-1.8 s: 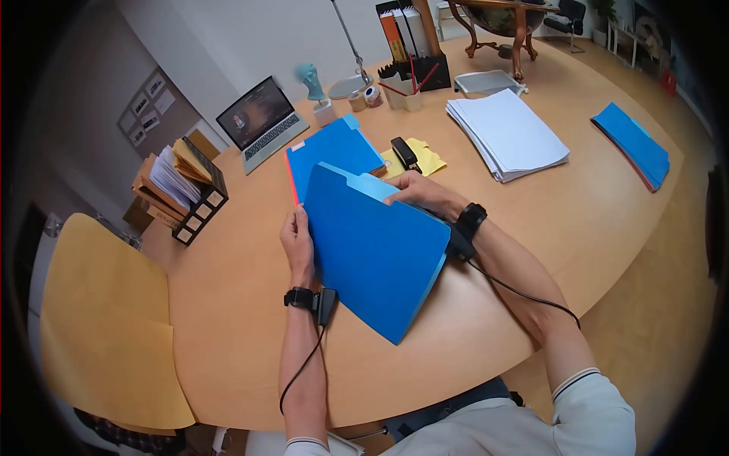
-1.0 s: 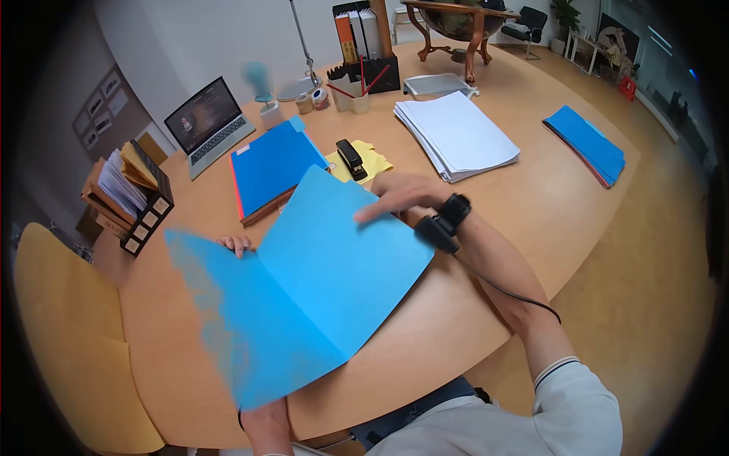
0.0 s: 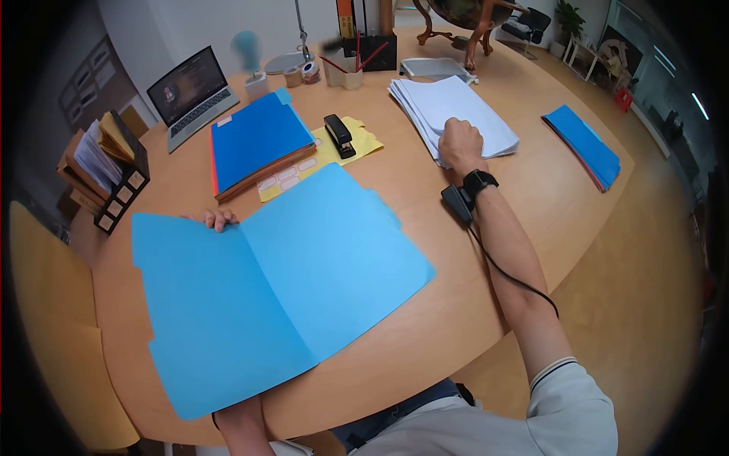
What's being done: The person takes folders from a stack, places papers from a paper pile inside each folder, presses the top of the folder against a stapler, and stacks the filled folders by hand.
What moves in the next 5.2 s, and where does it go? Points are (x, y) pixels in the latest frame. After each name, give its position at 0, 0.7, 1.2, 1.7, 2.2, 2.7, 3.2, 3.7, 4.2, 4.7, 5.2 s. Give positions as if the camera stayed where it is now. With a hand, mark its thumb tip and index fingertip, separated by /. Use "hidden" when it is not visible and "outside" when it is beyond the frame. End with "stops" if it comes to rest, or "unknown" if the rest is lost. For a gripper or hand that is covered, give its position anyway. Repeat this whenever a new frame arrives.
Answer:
blue folder: (279, 291) (274, 289) (274, 287) (271, 289) (266, 285) (336, 255) (328, 263) (333, 257) (321, 255) (341, 239) (337, 235)
white paper sheet: (456, 114) (236, 191) (276, 251) (287, 265) (291, 273) hidden hidden hidden hidden hidden hidden
left hand: (183, 220)/(210, 228) (182, 228)/(198, 235) (181, 224)/(199, 233) (178, 216)/(202, 230) (217, 199)/(231, 216) (280, 229)/(250, 209) (280, 225)/(248, 215) (255, 204)/(234, 194) (262, 210)/(253, 196) (270, 211)/(253, 198) (265, 203)/(255, 201)
right hand: (448, 136)/(450, 136) (299, 186)/(274, 145) (343, 238)/(343, 234) (339, 257)/(340, 245) (310, 291)/(293, 262) (357, 166)/(359, 175) (332, 217)/(350, 192) (341, 184)/(346, 187) (348, 181)/(351, 175) (362, 168)/(364, 140) (359, 163)/(344, 128)

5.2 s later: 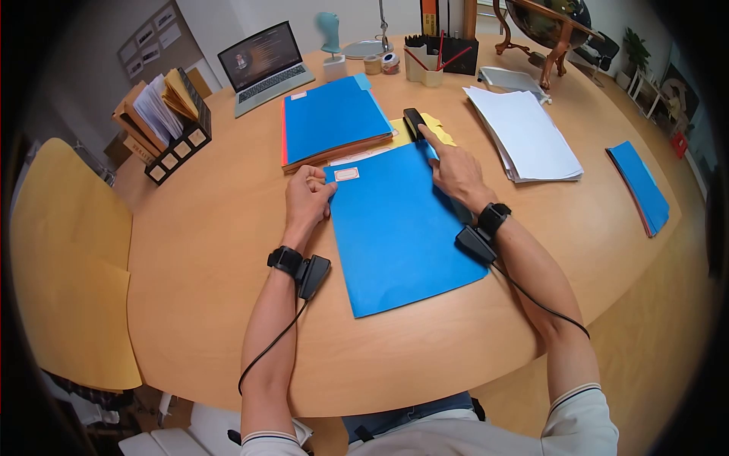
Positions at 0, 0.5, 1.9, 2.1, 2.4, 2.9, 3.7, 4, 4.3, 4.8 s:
blue folder: (401, 228) (400, 227) (385, 148) (388, 109) (362, 125) (220, 187) stops
left hand: (335, 183)/(325, 179) (333, 182)/(329, 168) (251, 175)/(312, 161) (283, 185)/(353, 177) (342, 172)/(369, 191) (227, 185)/(246, 184) (295, 142)/(269, 156) (308, 143)/(288, 150) (307, 144)/(292, 149) (317, 139)/(303, 145)
right hand: (434, 162)/(424, 125) (436, 163)/(424, 131) (467, 134)/(467, 139) (470, 129)/(472, 134) (466, 127)/(458, 126) (467, 131)/(454, 132) (460, 136)/(452, 142) (408, 176)/(406, 155) (405, 180)/(414, 171) (404, 180)/(412, 172)

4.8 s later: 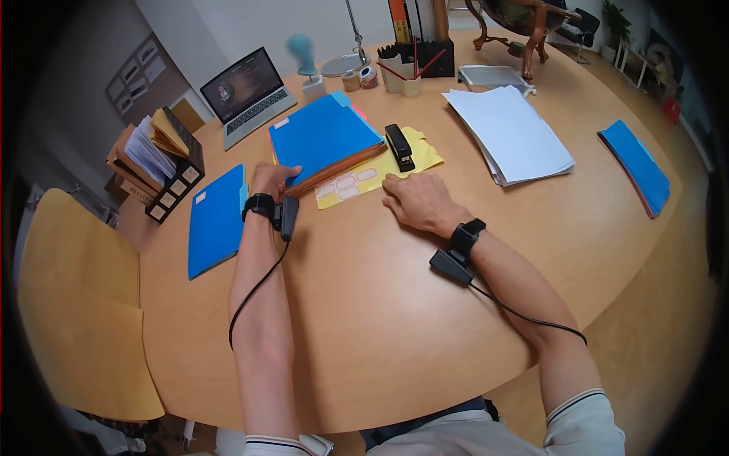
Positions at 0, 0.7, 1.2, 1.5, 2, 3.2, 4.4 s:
blue folder: (322, 139) (321, 139) (320, 139) (320, 142) (321, 151) (318, 153) (365, 229)
left hand: (301, 168)/(288, 175) (291, 171)/(278, 175) (290, 172)/(278, 177) (289, 177)/(276, 183) (290, 188)/(280, 196) (294, 198)/(276, 194) (289, 218)/(279, 208)
right hand: (388, 200)/(396, 191) (391, 199)/(400, 193) (390, 200)/(400, 195) (393, 202)/(398, 193) (401, 214)/(405, 203) (397, 219)/(407, 206) (408, 200)/(415, 216)

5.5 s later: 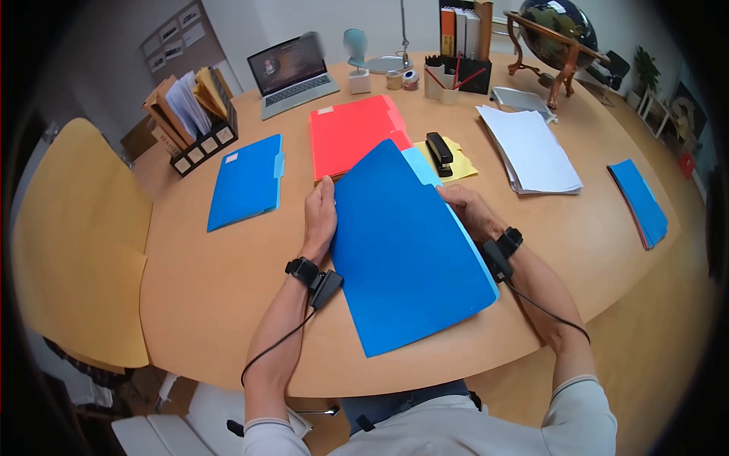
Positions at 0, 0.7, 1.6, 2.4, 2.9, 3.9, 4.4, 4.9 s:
blue folder: (408, 251) (402, 256) (359, 274) (352, 274) (340, 267) (345, 271) (344, 271) (410, 244)
white paper sheet: (531, 149) (531, 149) (535, 146) (394, 226) (387, 232) (406, 252) (400, 253) hidden
left hand: (327, 177)/(330, 203) (299, 178)/(328, 191) (284, 177)/(309, 200) (270, 193)/(295, 209) (269, 185)/(292, 201) (268, 184)/(292, 201) (278, 173)/(301, 191) (365, 192)/(347, 192)
right hand: (438, 188)/(423, 204) (432, 235)/(428, 229) (521, 155)/(524, 164) (413, 209)/(408, 205) (441, 221)/(452, 229) (437, 204)/(451, 212) (433, 209)/(447, 218) (436, 208)/(447, 218)

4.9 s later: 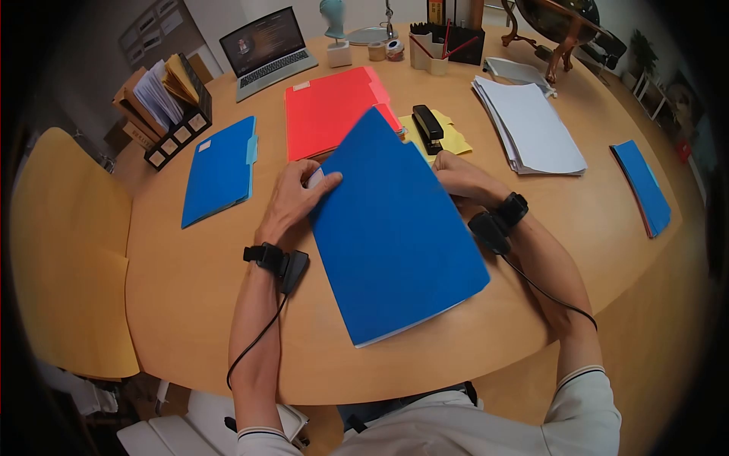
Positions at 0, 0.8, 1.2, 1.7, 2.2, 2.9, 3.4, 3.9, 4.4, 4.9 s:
blue folder: (396, 234) (405, 254) (407, 251) (420, 235) (419, 233) (417, 232) (416, 233) (413, 229) (415, 234) (412, 249)
left hand: (342, 176)/(323, 176) (348, 192)/(334, 185) (355, 179)/(341, 170) (349, 177)/(340, 172) (348, 170)/(341, 171) (342, 169)/(337, 171) (342, 169)/(337, 170) (338, 169)/(334, 169) (339, 171)/(338, 168) (343, 183)/(344, 184)
right hand: (425, 192)/(438, 204) (425, 153)/(444, 167) (429, 160)/(445, 156) (439, 151)/(451, 139) (441, 145)/(447, 120) (430, 137)/(427, 119) (426, 140)/(421, 122) (444, 143)/(432, 122) (435, 143)/(432, 130) (436, 148)/(452, 144)

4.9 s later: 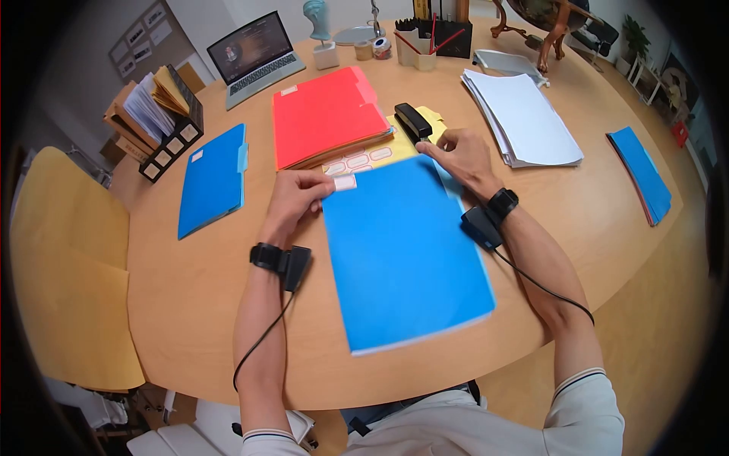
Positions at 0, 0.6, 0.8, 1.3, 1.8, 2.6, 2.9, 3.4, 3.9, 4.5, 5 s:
blue folder: (406, 251) (369, 274) (364, 223) (343, 112) (195, 170) (197, 193) stops
left hand: (333, 187)/(333, 188) (312, 187)/(315, 174) (268, 165)/(299, 149) (314, 167)/(345, 169) (209, 177)/(222, 177) (301, 174)/(277, 148) (300, 169)/(283, 148) (302, 167)/(296, 148) (299, 164)/(293, 146) (302, 164)/(295, 152) (298, 160)/(296, 152)
right hand: (425, 146)/(442, 141) (431, 198)/(441, 194) (435, 155)/(439, 161) (453, 116)/(449, 123) (454, 112)/(441, 114) (399, 173)/(391, 158) (391, 189)/(399, 176) (392, 188)/(397, 174) (391, 188)/(391, 169) (392, 189)/(395, 173) (392, 189)/(396, 174)

